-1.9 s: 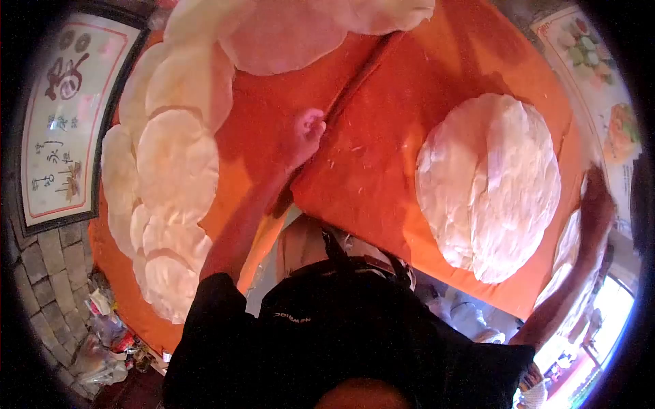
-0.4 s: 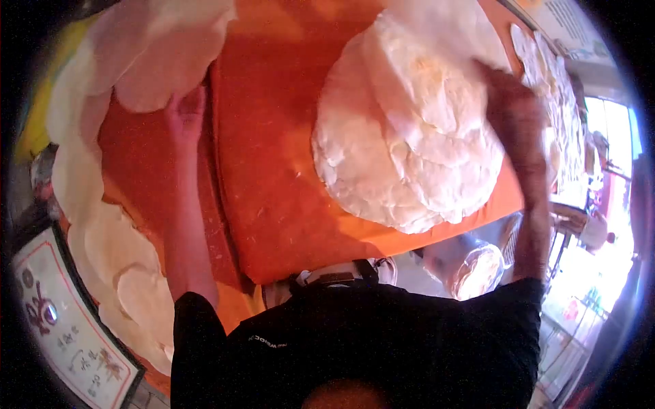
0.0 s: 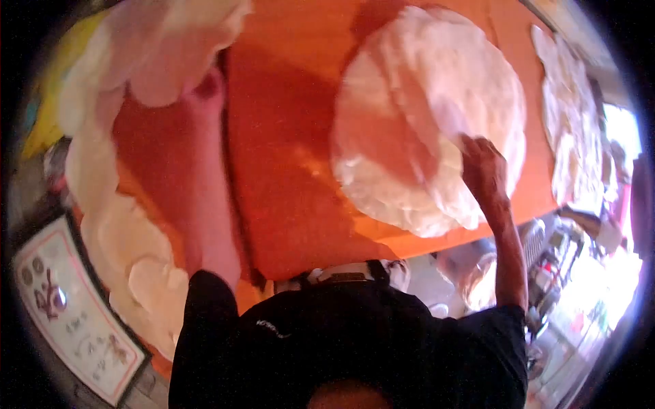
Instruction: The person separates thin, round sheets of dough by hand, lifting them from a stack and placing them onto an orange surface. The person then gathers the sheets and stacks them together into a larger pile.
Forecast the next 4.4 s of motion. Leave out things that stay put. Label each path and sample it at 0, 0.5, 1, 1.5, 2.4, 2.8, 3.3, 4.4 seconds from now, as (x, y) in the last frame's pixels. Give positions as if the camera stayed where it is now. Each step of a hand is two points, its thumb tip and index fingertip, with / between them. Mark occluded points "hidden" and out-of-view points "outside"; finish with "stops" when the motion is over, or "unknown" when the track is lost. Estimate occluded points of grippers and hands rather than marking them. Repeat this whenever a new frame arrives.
thin round dough sheet: (430, 128) (399, 122) hidden hidden hidden hidden hidden hidden
thin round dough sheet: (179, 59) (168, 61) (242, 164) (239, 174) (414, 125) (393, 204) (393, 204) hidden
thin round dough sheet: hidden hidden hidden hidden (262, 190) (253, 183) (255, 180) (432, 141)
left hand: (188, 75)/(197, 67) (176, 68)/(175, 61) (257, 228)/(265, 219) (243, 215)/(253, 207) (231, 268)/(232, 251) (246, 243)/(247, 238) (235, 253)/(239, 246) (190, 265)/(190, 248)
right hand: (469, 151)/(462, 139) (379, 161)/(377, 146) (270, 233)/(262, 210) (271, 204)/(270, 199) (492, 122)/(513, 111) (267, 245)/(263, 227) (261, 290)/(255, 279) (510, 185)/(501, 176)

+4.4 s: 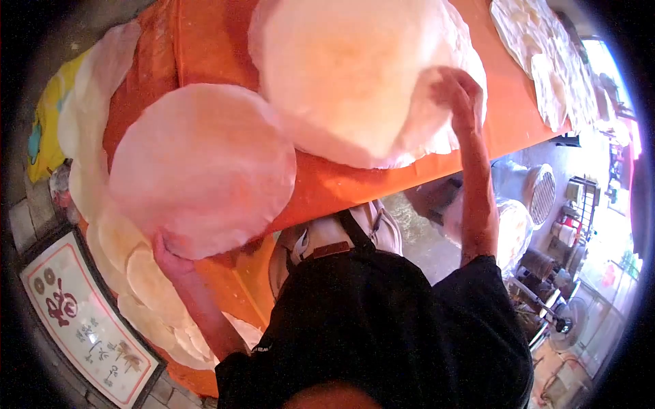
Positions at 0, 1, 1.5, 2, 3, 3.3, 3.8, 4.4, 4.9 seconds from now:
thin round dough sheet: (353, 66) (319, 24) hidden hidden hidden hidden hidden hidden hidden
thin round dough sheet: (203, 169) (417, 36) (311, 17) (311, 17) (311, 17) (311, 17) hidden hidden hidden
thin round dough sheet: hidden hidden (108, 78) (108, 78) (186, 146) (165, 147) (188, 73) outside hidden
thin round dough sheet: hidden hidden hidden hidden hidden hidden (199, 170) (203, 160) (303, 7)
left hand: (158, 229)/(160, 216) (340, 139)/(331, 114) (238, 130)/(227, 117) (109, 98)/(112, 98) (191, 206)/(201, 203) (178, 206)/(177, 190) (185, 215)/(189, 204) (174, 213)/(184, 192) (179, 204)/(176, 197)
right hand: (445, 73)/(436, 73) (492, 35)/(489, 36) (376, 44)/(392, 21) (382, 46)/(395, 24) (232, 122)/(225, 100) (176, 203)/(166, 194) outside (259, 115)/(266, 104) outside

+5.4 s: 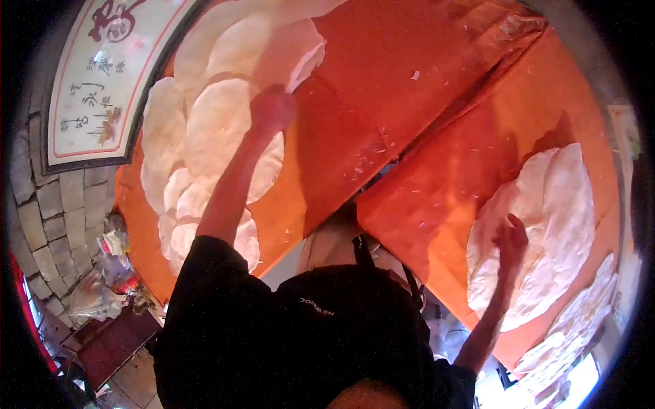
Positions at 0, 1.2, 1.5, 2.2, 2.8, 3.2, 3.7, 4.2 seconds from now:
thin round dough sheet: (268, 53) (406, 162) (416, 154) (547, 199) (555, 228) hidden hidden hidden
thin round dough sheet: hidden hidden hidden (394, 152) (472, 127) (584, 203) (553, 186) (553, 186)
thin round dough sheet: hidden hidden hidden hidden hidden outside outside (369, 70)
left hand: (287, 98)/(282, 96) (333, 171)/(361, 163) (347, 175)/(373, 168) (326, 172)/(327, 156) (381, 147)/(397, 147) (335, 53)/(331, 45) (306, 15)/(306, 11) (377, 219)/(382, 209)
right hand: (501, 227)/(505, 215) (420, 209)/(440, 184) (385, 221)/(393, 205) (581, 270)/(576, 266) (526, 201)/(531, 189) (567, 278)/(573, 276) (526, 187)/(534, 179) (416, 110)/(419, 99)

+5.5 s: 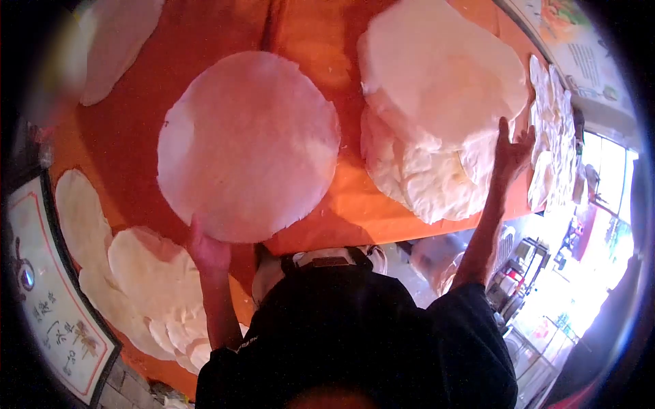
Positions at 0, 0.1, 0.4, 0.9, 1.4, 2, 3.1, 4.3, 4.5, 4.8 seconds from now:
thin round dough sheet: (249, 146) (246, 149) (259, 92) (469, 70) (459, 70) (459, 70) hidden hidden hidden hidden
thin round dough sheet: (118, 43) (118, 43) (118, 43) (118, 43) (111, 56) (219, 147) (292, 85) hidden hidden hidden
thin round dough sheet: hidden hidden hidden hidden hidden hidden (222, 179) (434, 47) (418, 125) (418, 125)
left hand: (193, 219)/(201, 200) (186, 220)/(196, 198) (183, 175)/(215, 140) (110, 86)/(110, 84) (104, 83)/(102, 79) (232, 223)/(235, 207) (208, 224)/(199, 210) (272, 264)/(268, 252) (273, 281)/(269, 273) (249, 333)/(241, 330)
right hand: (497, 115)/(517, 118) (486, 118)/(518, 119) (380, 129)/(369, 111) (519, 141)/(516, 138) (430, 98)/(434, 86) (247, 221)/(234, 201) (414, 80)/(407, 75) (494, 82)/(495, 77) (448, 106)/(450, 95) (235, 264)/(235, 259)

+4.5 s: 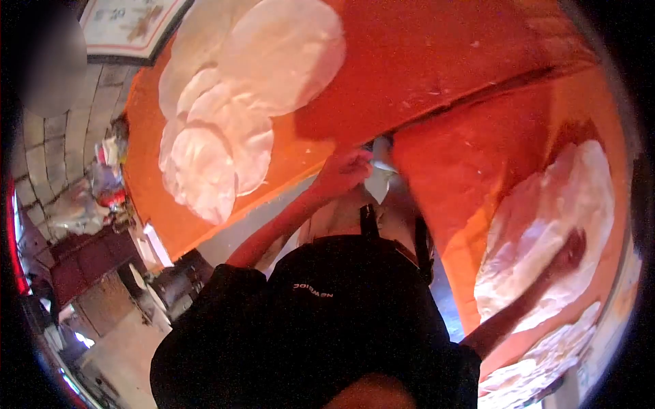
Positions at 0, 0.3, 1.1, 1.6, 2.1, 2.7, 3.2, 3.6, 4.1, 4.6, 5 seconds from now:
thin round dough sheet: (285, 53) (285, 53) (342, 59) (420, 110) (442, 143) (459, 139) (459, 145) (465, 145) (462, 148) (463, 150) (474, 149)
left hand: (365, 166)/(368, 159) (270, 171)/(267, 161) (237, 185)/(236, 179) (319, 177)/(319, 169) (366, 135)/(398, 138) (405, 147)/(420, 142) (404, 152)/(422, 145) (420, 158)/(423, 150) (416, 166)/(416, 164) (403, 155)/(406, 144) (396, 163)/(402, 154)
right hand: (569, 237)/(575, 234) (365, 118)/(364, 117) (399, 57)/(400, 54) (480, 121)/(480, 112) (464, 192)/(483, 177) (418, 183)/(420, 181) (420, 183)/(429, 178) (424, 181)/(430, 178) (431, 178)/(429, 179) (455, 174)/(452, 175) (428, 168)/(440, 166)

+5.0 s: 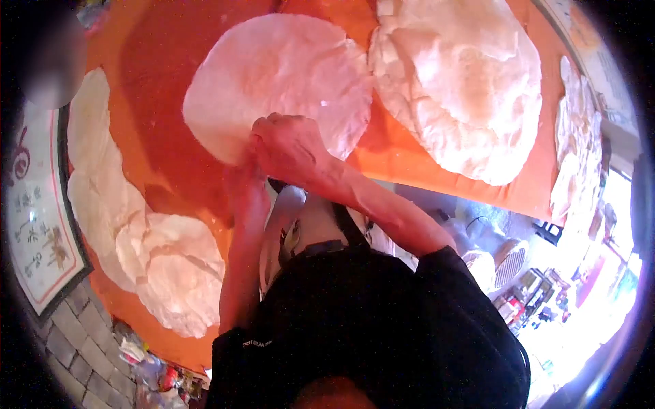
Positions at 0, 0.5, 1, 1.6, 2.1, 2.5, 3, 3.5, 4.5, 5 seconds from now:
thin round dough sheet: (281, 87) (484, 50) (499, 68) hidden hidden hidden hidden hidden hidden hidden
thin round dough sheet: hidden (270, 106) (287, 66) (455, 25) (460, 64) (460, 64) (460, 64) hidden hidden hidden
thin round dough sheet: (185, 235) (185, 235) (185, 235) (185, 235) (189, 230) (203, 160) (325, 110) (492, 82) hidden hidden
thin round dough sheet: hidden hidden hidden (178, 293) (178, 293) (168, 255) (200, 189) (344, 141) (450, 50) (450, 50)
left hand: (254, 166)/(254, 154) (233, 171)/(232, 164) (240, 128)/(263, 112) (249, 211)/(248, 202) (209, 277)/(192, 275) (192, 284)/(190, 280) (208, 225)/(198, 206) (392, 217)/(412, 190) (175, 248)/(163, 249) (177, 264)/(165, 256)
right hand: (259, 146)/(266, 133) (551, 88)/(553, 90) (297, 119)/(300, 99) (509, 50)/(507, 46) (171, 237)/(169, 221) (187, 104)/(195, 90) (541, 22)/(540, 9) (418, 127)/(402, 110) (440, 50)/(437, 35) (215, 226)/(202, 218)

